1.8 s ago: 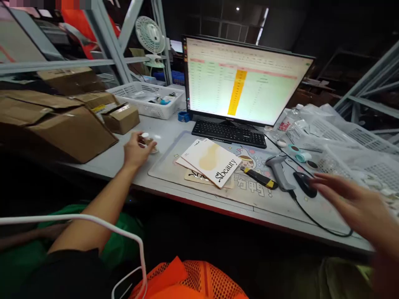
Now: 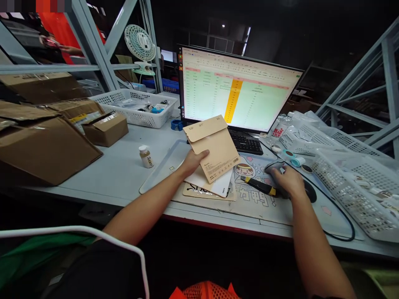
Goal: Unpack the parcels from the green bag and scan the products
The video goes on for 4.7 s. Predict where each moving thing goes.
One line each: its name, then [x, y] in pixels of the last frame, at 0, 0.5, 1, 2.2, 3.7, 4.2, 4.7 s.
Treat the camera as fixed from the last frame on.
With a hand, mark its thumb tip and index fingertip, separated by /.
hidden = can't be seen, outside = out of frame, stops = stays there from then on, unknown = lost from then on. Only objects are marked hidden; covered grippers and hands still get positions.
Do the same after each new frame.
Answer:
beige and white Sbeauty envelope: [213, 149] [213, 150] [209, 148] [204, 145] hidden hidden hidden
beige and white Sbeauty envelope: [212, 184] [212, 184] [212, 184] [212, 184] [212, 184] [206, 171] [210, 156]
gray barcode scanner: [278, 173] [271, 168] [262, 163] [258, 165] [278, 176] stops

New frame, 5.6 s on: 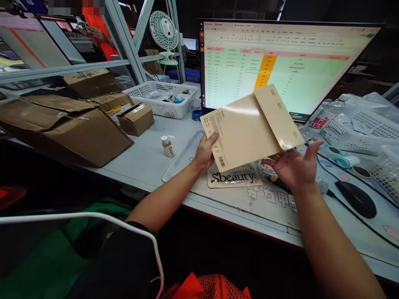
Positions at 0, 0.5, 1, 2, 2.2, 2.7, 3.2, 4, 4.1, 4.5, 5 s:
beige and white Sbeauty envelope: [251, 129] [260, 133] [239, 160] [224, 174] [224, 174] [224, 174] [224, 174] [224, 174] [224, 174] [224, 174] [229, 173]
black computer mouse: [356, 199] [356, 199] [356, 199] [350, 191] [351, 190] [352, 191] [351, 190] [351, 191] [352, 190] [351, 191] [348, 191]
left hand: [221, 132]/[223, 128] [234, 159]/[244, 155] [230, 141]/[234, 145] [222, 146]/[214, 142] [247, 141]/[242, 136] [277, 145]/[279, 137] [278, 144]/[281, 136] [223, 137]/[222, 136] [223, 137]/[220, 137] [220, 142]/[213, 141] [224, 146]/[216, 145]
right hand: [313, 135]/[272, 137] [284, 144]/[284, 135] [269, 148]/[264, 149] [342, 190]/[340, 181] [343, 189]/[340, 180] [344, 189]/[342, 180] [344, 189]/[342, 181] [343, 189]/[342, 181] [344, 189]/[342, 181] [344, 189]/[342, 181] [340, 190]/[338, 181]

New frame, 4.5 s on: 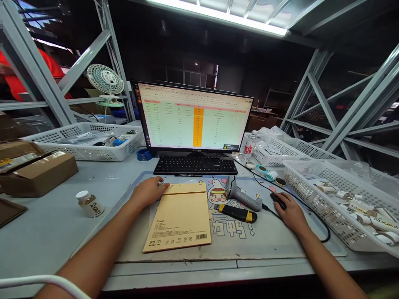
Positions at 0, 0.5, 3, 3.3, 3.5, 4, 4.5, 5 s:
clear Sbeauty plastic pouch: hidden hidden [176, 198] [175, 207] [166, 225] stops
left hand: [168, 182]/[162, 182] [173, 186]/[166, 185] [177, 191]/[177, 184] [179, 191]/[179, 189] [173, 189]/[167, 195] [171, 188]/[170, 192] stops

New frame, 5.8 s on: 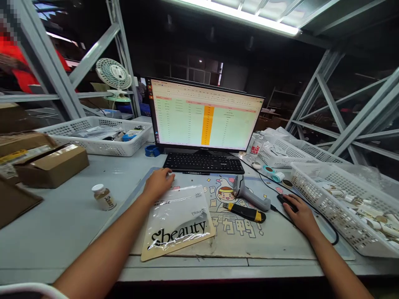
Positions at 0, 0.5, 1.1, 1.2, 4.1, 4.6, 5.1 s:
left hand: [174, 174]/[172, 174] [182, 170]/[179, 164] [185, 171]/[181, 163] [185, 172]/[181, 164] [186, 173]/[184, 164] stops

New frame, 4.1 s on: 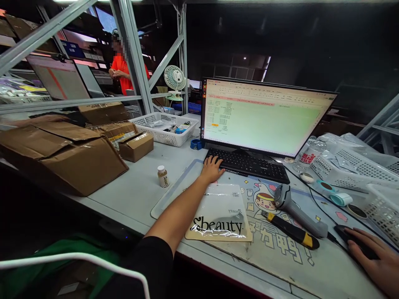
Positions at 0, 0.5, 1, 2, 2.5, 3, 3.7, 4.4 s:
small white-capped bottle: [163, 176] [163, 176] [163, 176] [187, 170] [245, 179] [248, 182] [254, 196] [194, 163]
gray barcode scanner: [298, 212] [298, 212] [298, 212] [291, 205] [303, 205] [302, 214] [308, 206] [301, 198]
black computer mouse: [355, 242] [356, 242] [350, 237] [371, 244] stops
left hand: [224, 169]/[222, 160] [224, 169]/[222, 160] [224, 168]/[224, 161] [189, 165]/[187, 166] [248, 181]/[247, 173] [250, 182]/[247, 176] [254, 200]/[257, 204] [199, 166]/[198, 159]
right hand: [349, 242]/[344, 229] [347, 241]/[343, 230] [346, 237]/[341, 226] [298, 216]/[302, 203] [304, 220]/[298, 217] [310, 234]/[300, 227] [317, 228]/[304, 221] [298, 199]/[305, 199]

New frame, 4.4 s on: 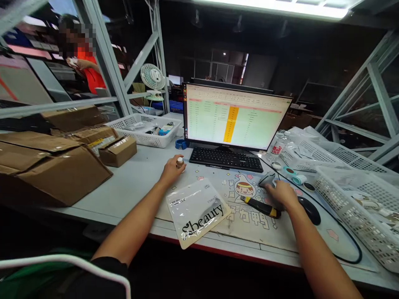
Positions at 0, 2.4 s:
gray barcode scanner: [270, 183] [281, 186]
left hand: [185, 165]/[183, 158] [245, 204]/[244, 199]
right hand: [268, 183]/[273, 183] [243, 209]/[238, 195]

